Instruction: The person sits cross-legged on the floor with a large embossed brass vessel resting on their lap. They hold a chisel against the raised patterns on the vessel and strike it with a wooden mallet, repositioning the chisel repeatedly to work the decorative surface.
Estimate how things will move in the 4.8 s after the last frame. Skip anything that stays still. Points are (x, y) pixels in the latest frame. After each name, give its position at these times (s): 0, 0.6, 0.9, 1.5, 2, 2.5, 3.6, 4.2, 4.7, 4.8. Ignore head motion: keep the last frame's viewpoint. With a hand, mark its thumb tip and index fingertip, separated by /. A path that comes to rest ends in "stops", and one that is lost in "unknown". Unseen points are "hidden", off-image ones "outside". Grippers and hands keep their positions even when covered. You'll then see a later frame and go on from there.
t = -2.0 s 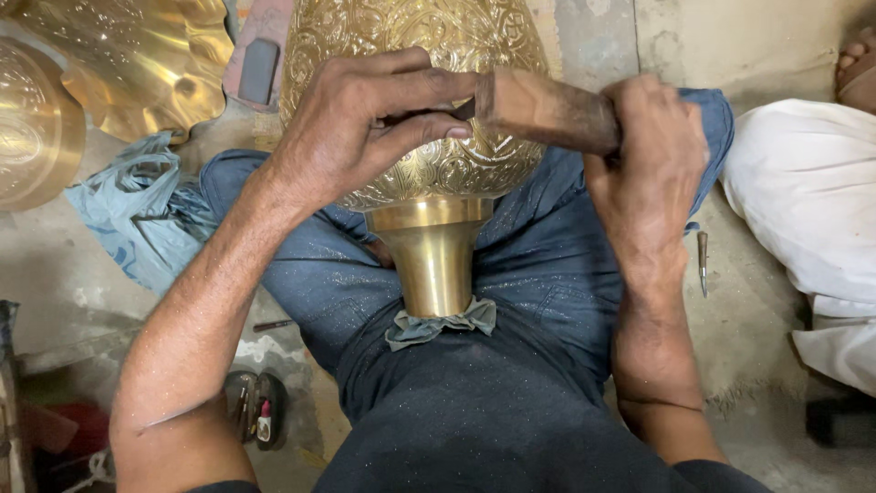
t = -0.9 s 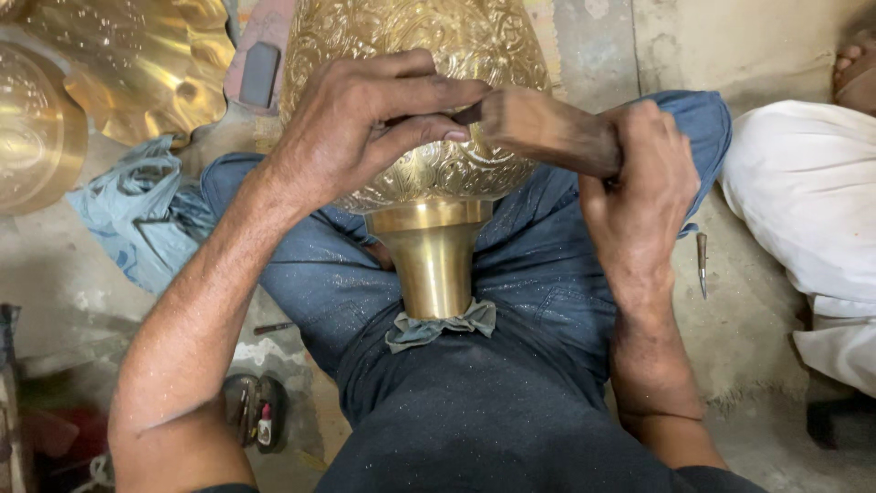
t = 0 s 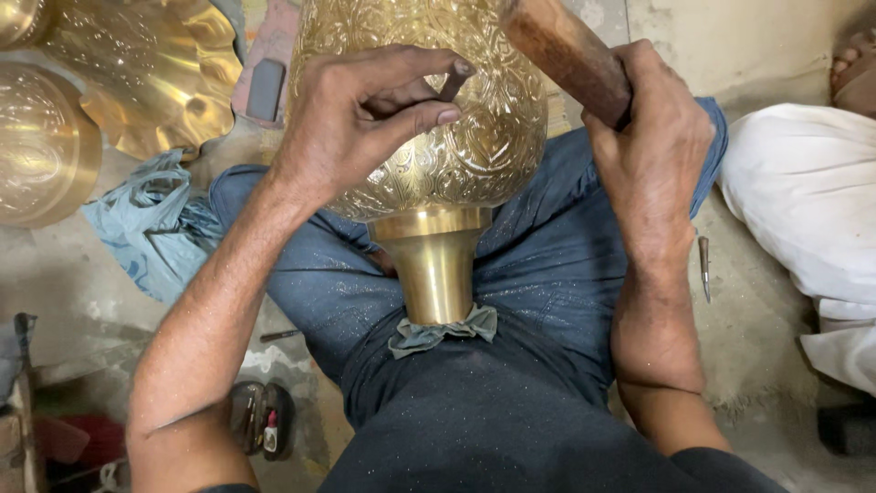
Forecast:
wooden mallet stick: (586, 74) (580, 95) (643, 105) (566, 126) (639, 92) (763, 97) (752, 104) (570, 112) (553, 169) (550, 165)
small metal chisel: (450, 88) (461, 108) (465, 108) (466, 106) (466, 103) (469, 102) (462, 91) (450, 82) (376, 164) (397, 155)
left hand: (448, 118)/(450, 65) (457, 131)/(469, 92) (458, 135)/(473, 87) (457, 132)/(473, 84) (457, 132)/(475, 82) (460, 133)/(476, 82) (458, 123)/(468, 69) (448, 103)/(451, 51) (397, 173)/(365, 143) (414, 163)/(387, 134)
right hand: (601, 109)/(617, 74) (587, 128)/(605, 97) (617, 111)/(651, 96) (606, 131)/(621, 107) (651, 105)/(703, 82) (681, 93)/(721, 75) (687, 79)/(709, 86) (581, 137)/(609, 108) (548, 194)/(564, 174) (549, 192)/(564, 167)

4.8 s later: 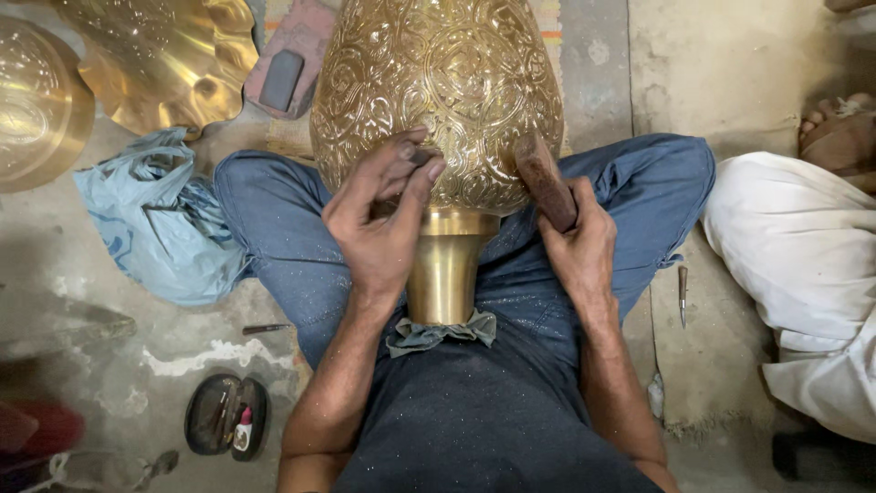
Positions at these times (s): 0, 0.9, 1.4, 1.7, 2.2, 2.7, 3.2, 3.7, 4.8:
wooden mallet stick: (549, 185) (622, 52) (583, 71) (574, 103) (586, 103) (586, 100) (675, 63) (617, 91) (743, 70)
small metal chisel: (415, 156) (429, 152) (434, 147) hidden hidden hidden (445, 143) stops
left hand: (430, 166)/(409, 135) (446, 163)/(430, 135) (447, 162)/(430, 137) (446, 163)/(431, 144) (452, 164)/(439, 132) (448, 162)/(436, 129) (454, 162)/(444, 126) (451, 162)/(439, 125) (454, 166)/(449, 133)
right hand: (545, 210)/(563, 188) (595, 104)/(595, 78) (612, 98)/(603, 74) (604, 99)/(604, 81) (609, 107)/(606, 76) (598, 112)/(617, 74) (624, 114)/(629, 98) (619, 99)/(640, 57) (635, 54)/(658, 56)

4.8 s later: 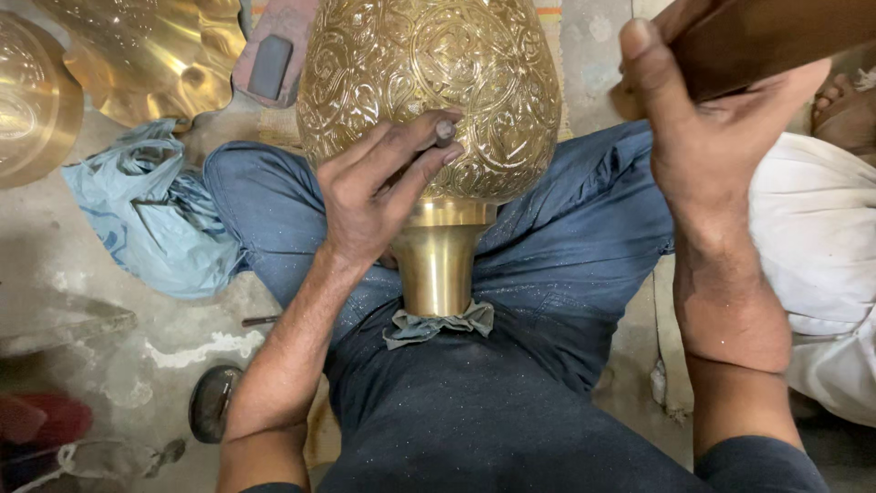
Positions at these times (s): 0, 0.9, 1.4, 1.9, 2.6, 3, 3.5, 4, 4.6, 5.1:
wooden mallet stick: (753, 44) (588, 79) (583, 83) (666, 47) (585, 98) (654, 59) (580, 88) (658, 60) (562, 114) (502, 86)
small metal chisel: (442, 134) (444, 130) (447, 130) (449, 123) (448, 119) (447, 116) (449, 117) (441, 129) (392, 142) (357, 152)
left hand: (448, 153)/(441, 119) (447, 152)/(439, 115) (448, 150)/(440, 108) (450, 149)/(444, 106) (450, 144)/(443, 96) (446, 144)/(442, 100) (448, 141)/(443, 96) (449, 149)/(441, 109) (439, 149)/(430, 121) (379, 160)/(351, 133)
right hand: (636, 28)/(660, 31) (580, 106)/(597, 65) (580, 98)/(607, 48) (597, 114)/(601, 85) (593, 105)/(607, 77) (585, 109)/(603, 89) (587, 118)/(604, 81) (617, 74)/(652, 40) (589, 131)/(596, 99) (465, 162)/(532, 95)

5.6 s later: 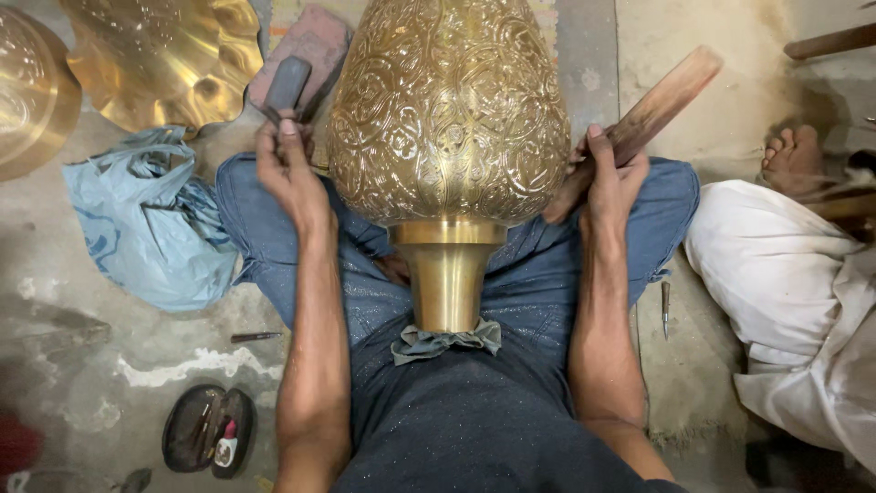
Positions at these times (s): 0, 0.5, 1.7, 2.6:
wooden mallet stick: (634, 133) (581, 156) (569, 180) (581, 72)
small metal chisel: (286, 119) hidden hidden (419, 126)
left hand: (281, 83)/(288, 73) (343, 78)/(363, 67) (321, 68)/(340, 61) (440, 139)/(411, 114)
right hand: (589, 97)/(594, 108) (564, 90)/(531, 97) (560, 109)/(524, 147) (572, 96)/(577, 41)

